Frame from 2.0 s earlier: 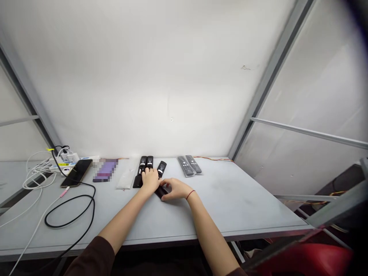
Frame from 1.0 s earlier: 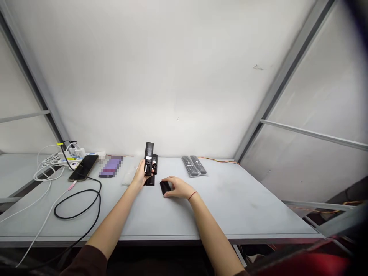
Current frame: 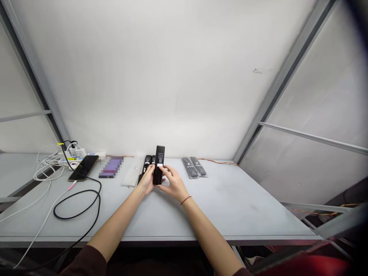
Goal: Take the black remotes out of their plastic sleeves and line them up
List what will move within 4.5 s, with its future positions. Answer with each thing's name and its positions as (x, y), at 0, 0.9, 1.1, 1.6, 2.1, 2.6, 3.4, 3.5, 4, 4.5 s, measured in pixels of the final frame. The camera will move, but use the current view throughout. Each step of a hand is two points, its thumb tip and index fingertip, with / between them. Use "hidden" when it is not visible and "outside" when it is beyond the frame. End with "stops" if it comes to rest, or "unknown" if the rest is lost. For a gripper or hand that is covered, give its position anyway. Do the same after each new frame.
black remote control: (159, 165) (153, 168) (157, 166) (162, 166) (162, 171) (163, 173) (161, 174) (159, 175) (155, 181) (153, 186)
clear plastic sleeve: hidden hidden hidden hidden hidden (131, 172) (132, 166) (132, 165) (135, 167) (138, 165)
left hand: (155, 164)/(157, 166) (150, 163)/(147, 159) (154, 163)/(150, 159) (159, 166)/(158, 159) (157, 165)/(160, 164) (138, 167)/(134, 165) (131, 160)/(131, 159) stops
right hand: (159, 185)/(159, 167) (166, 173)/(165, 165) (171, 169)/(169, 166) (176, 167)/(173, 167) (160, 183)/(162, 175) (160, 181)/(163, 180) (159, 184)/(162, 181) (158, 186)/(161, 182) (158, 194)/(158, 189) (158, 199)/(156, 193)

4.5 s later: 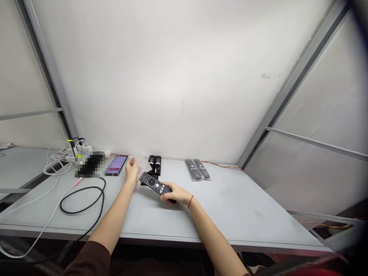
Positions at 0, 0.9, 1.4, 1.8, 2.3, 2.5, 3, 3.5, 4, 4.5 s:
black remote control: (157, 186) (158, 185) (161, 181) (162, 179) (167, 174) (157, 181) (158, 171) (155, 174) (156, 173) (154, 170)
clear plastic sleeve: (143, 165) (144, 165) (147, 166) (154, 162) (162, 166) (152, 170) (156, 165) (155, 173) (156, 176) (155, 173)
left hand: (136, 159)/(135, 159) (137, 159)/(137, 158) (139, 159)/(139, 159) (150, 163)/(153, 165) (162, 167)/(163, 170) (149, 164)/(154, 164) (159, 168)/(161, 168) (151, 164)/(159, 167) stops
right hand: (161, 199)/(160, 193) (161, 197)/(161, 192) (162, 193)/(162, 188) (161, 187)/(163, 183) (165, 181)/(166, 179) (161, 195)/(157, 179) (160, 189)/(162, 169) (159, 193)/(158, 176) (160, 189)/(157, 180) (164, 184)/(159, 178)

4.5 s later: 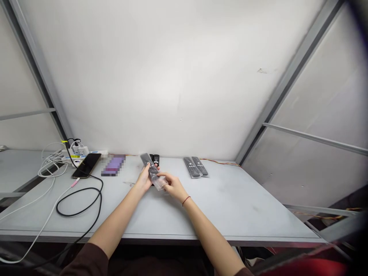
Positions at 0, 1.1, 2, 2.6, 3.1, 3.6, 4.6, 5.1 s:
black remote control: (151, 169) (152, 168) (159, 168) (158, 166) (180, 162) (215, 166) (209, 167) (209, 167)
clear plastic sleeve: (153, 172) (153, 172) (159, 168) (158, 166) (180, 162) (215, 166) (209, 167) (209, 167)
left hand: (151, 163)/(156, 164) (152, 163)/(158, 163) (159, 163)/(163, 166) (165, 170)/(163, 171) (162, 168)/(162, 167) (162, 170)/(162, 169) (146, 162)/(148, 161) (148, 166)/(151, 166)
right hand: (162, 183)/(157, 176) (157, 189)/(152, 190) (159, 181)/(158, 184) (163, 175)/(164, 179) (185, 164)/(184, 170) (218, 169)/(214, 173) (171, 175)/(172, 171) (152, 183)/(150, 174)

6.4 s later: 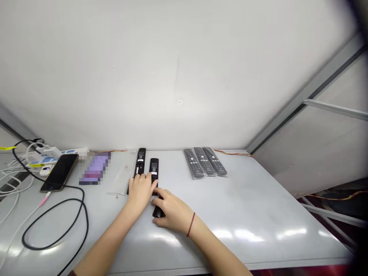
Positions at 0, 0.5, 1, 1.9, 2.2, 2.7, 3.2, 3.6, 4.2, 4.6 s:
black remote control: (154, 172) (163, 169) (151, 171) (151, 171) (149, 177) (159, 174) (154, 173) (161, 180) (159, 184) (147, 199)
black battery cover: (159, 209) (169, 194) (151, 186) hidden hidden hidden hidden hidden hidden hidden
left hand: (156, 180)/(151, 177) (160, 180)/(160, 177) (144, 167)/(155, 167) (151, 173)/(146, 161) (142, 168)/(139, 164) (156, 179)/(152, 170) (144, 169)/(146, 161) (124, 163)/(126, 158) (120, 166)/(121, 168) (123, 164)/(122, 167)
right hand: (155, 223)/(152, 208) (170, 202)/(168, 193) (153, 197)/(150, 181) (153, 195)/(155, 172) (161, 182)/(160, 174) (175, 170)/(170, 170) (161, 186)/(165, 181) (153, 192)/(158, 182) (155, 197)/(155, 186) (154, 217)/(146, 205)

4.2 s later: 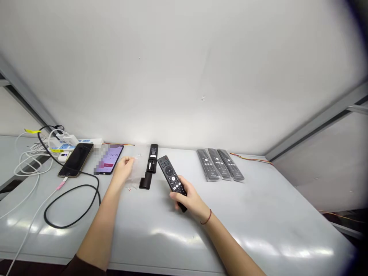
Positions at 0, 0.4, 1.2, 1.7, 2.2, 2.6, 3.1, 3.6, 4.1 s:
black remote control: (174, 182) (161, 195) (166, 188) (169, 181) (172, 179) (163, 186) (161, 184) (157, 176) (156, 182)
clear plastic sleeve: (136, 166) (140, 162) (143, 156) (149, 154) (152, 156) (148, 160) (143, 157) (149, 161) (152, 173)
left hand: (134, 159)/(134, 162) (138, 158)/(136, 160) (146, 157)/(143, 158) (159, 163)/(156, 161) (163, 166)/(158, 170) (155, 160)/(157, 162) (148, 159)/(154, 158) (156, 164)/(160, 163) (143, 158)/(156, 158)
right hand: (170, 194)/(170, 183) (169, 215)/(161, 202) (164, 200)/(163, 187) (167, 194)/(167, 180) (169, 190)/(170, 178) (163, 201)/(163, 180) (162, 197)/(167, 186) (163, 213)/(166, 172) (161, 214)/(158, 186)

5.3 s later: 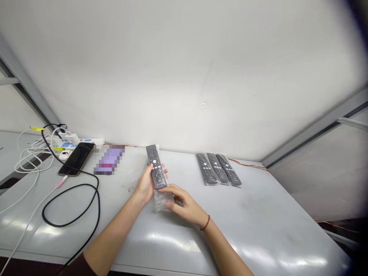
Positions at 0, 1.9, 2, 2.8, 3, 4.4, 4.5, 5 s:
black remote control: (228, 169) hidden (241, 170) stops
black remote control: (156, 167) (229, 169) stops
black remote control: (155, 155) (155, 155) (155, 155) (155, 155) (155, 155) (159, 165) (161, 165) (169, 170)
black battery cover: (143, 182) (143, 182) (143, 182) (143, 182) (145, 182) (166, 185) (164, 184) (166, 183)
clear plastic sleeve: (159, 178) hidden (242, 170) stops
left hand: (154, 164)/(161, 163) (164, 168)/(163, 167) (164, 168)/(163, 167) (141, 159)/(143, 157) (142, 159)/(144, 158) (158, 168)/(157, 163) (157, 165)/(159, 164) (162, 167)/(165, 170)

